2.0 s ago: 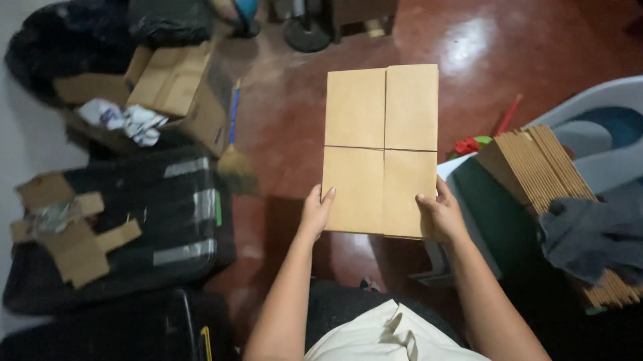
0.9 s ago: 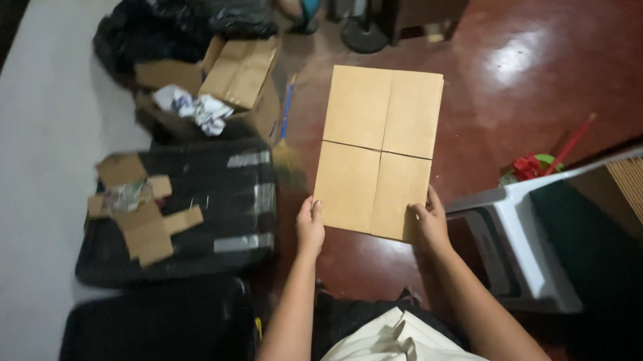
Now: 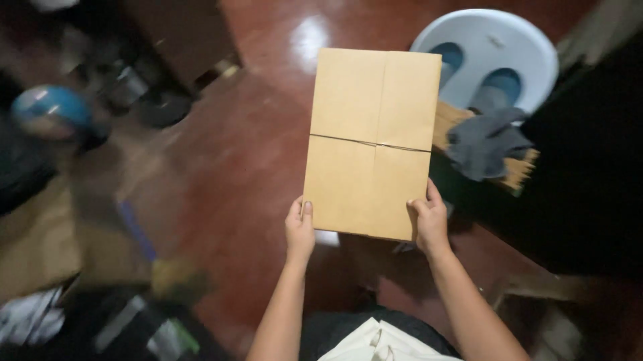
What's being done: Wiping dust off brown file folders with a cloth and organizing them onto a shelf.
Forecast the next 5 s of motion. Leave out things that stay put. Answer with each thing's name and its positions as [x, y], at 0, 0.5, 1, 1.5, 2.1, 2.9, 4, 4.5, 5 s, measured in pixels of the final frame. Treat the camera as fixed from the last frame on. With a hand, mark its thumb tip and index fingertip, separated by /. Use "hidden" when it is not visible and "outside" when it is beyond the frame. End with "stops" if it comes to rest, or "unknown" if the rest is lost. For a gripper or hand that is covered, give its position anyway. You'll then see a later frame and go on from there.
brown file folder with black elastic band: [372, 143] [479, 182] [597, 290] outside hidden hidden hidden hidden hidden
left hand: [305, 203]/[308, 195] [380, 202]/[382, 194] [472, 257]/[473, 247] [626, 332]/[621, 320] outside unknown
right hand: [408, 200]/[423, 173] [487, 261]/[516, 242] outside outside unknown

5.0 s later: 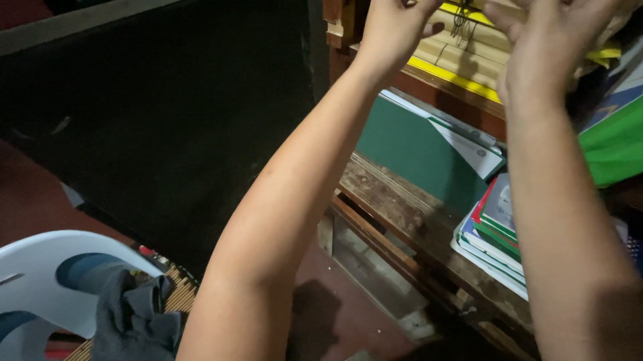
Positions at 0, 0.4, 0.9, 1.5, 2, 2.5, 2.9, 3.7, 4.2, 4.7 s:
brown file folder with black elastic band: hidden hidden hidden hidden hidden hidden hidden hidden outside [152, 341]
gray cloth: [136, 316] [136, 316] [136, 316] [136, 316] [136, 316] [136, 316] [136, 316] [132, 301] [84, 221] [120, 243]
left hand: [436, 0]/outside [392, 20]/outside [363, 83]/[345, 34] [207, 267]/[184, 241] outside outside outside outside outside [98, 331]/[79, 325]
right hand: outside outside [410, 65]/[468, 23] [237, 246]/[234, 205] [149, 347]/[136, 315] [159, 345]/[134, 331] [162, 347]/[136, 334] [171, 303]/[147, 289] [147, 225]/[131, 202] [161, 249]/[147, 224]

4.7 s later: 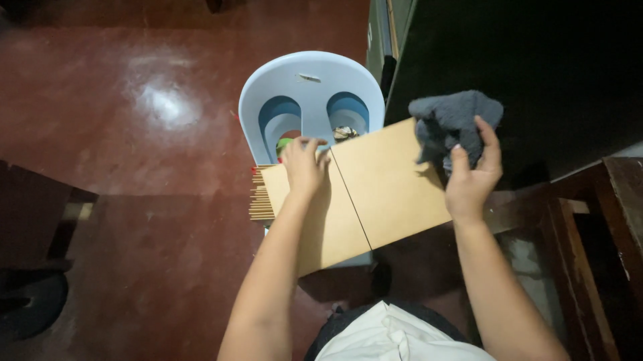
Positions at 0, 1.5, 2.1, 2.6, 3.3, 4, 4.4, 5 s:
brown file folder with black elastic band: [354, 199] [353, 205] [352, 199] [354, 187] [375, 182] [372, 186] [372, 191] [375, 185]
gray cloth: [454, 122] [396, 139] [389, 177] [462, 173] [511, 138] [370, 141] [334, 129] [373, 184]
left hand: [328, 159]/[323, 144] [332, 169]/[326, 154] [331, 168]/[325, 154] [338, 158]/[326, 143] [338, 203]/[340, 202] [349, 213]/[341, 204] [350, 215]/[338, 205] [350, 211]/[341, 196]
right hand: [455, 149]/[479, 121] [374, 175]/[374, 146] [384, 226]/[370, 195] [455, 181]/[465, 157] [486, 165]/[511, 134] [373, 180]/[365, 155] [349, 159]/[338, 140] [395, 214]/[377, 194]

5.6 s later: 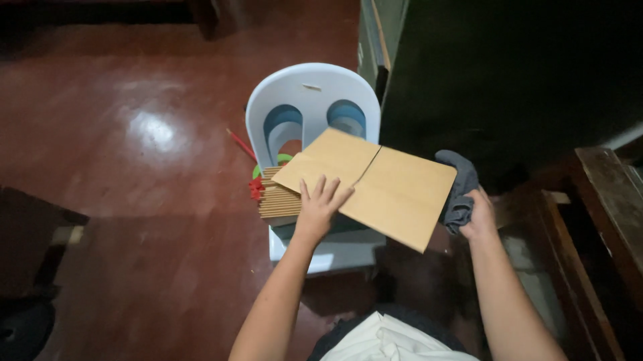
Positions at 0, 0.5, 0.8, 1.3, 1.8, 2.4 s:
brown file folder with black elastic band: [364, 183] [311, 84] [290, 87] [398, 103] [609, 105] outside
gray cloth: [459, 189] [346, 172] [332, 188] stops
left hand: [335, 207]/[350, 190] [285, 176]/[290, 151] [305, 177]/[292, 156] [377, 189]/[380, 159] [456, 204]/[486, 187] outside
right hand: [465, 196]/[469, 179] [356, 209]/[364, 171] [324, 251]/[329, 185] [369, 202]/[376, 208] [552, 225]/[563, 206] outside

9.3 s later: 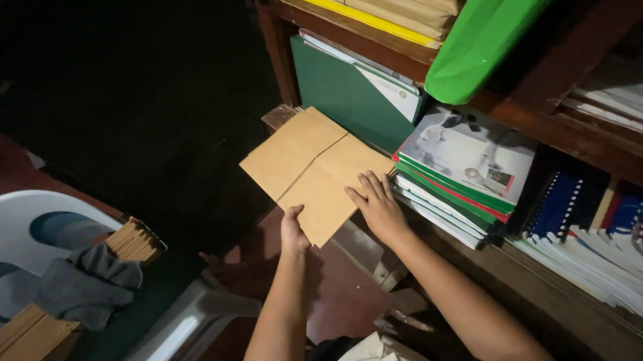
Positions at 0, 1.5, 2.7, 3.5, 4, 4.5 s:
left hand: [309, 204]/[308, 202] [296, 195]/[292, 194] [302, 189]/[277, 192] [304, 196]/[299, 197] [318, 199]/[289, 197] [293, 236]/[261, 228]
right hand: [363, 206]/[347, 188] [350, 228]/[347, 203] [343, 232]/[341, 208] [355, 231]/[348, 195] [355, 232]/[345, 195] [338, 268]/[318, 221]

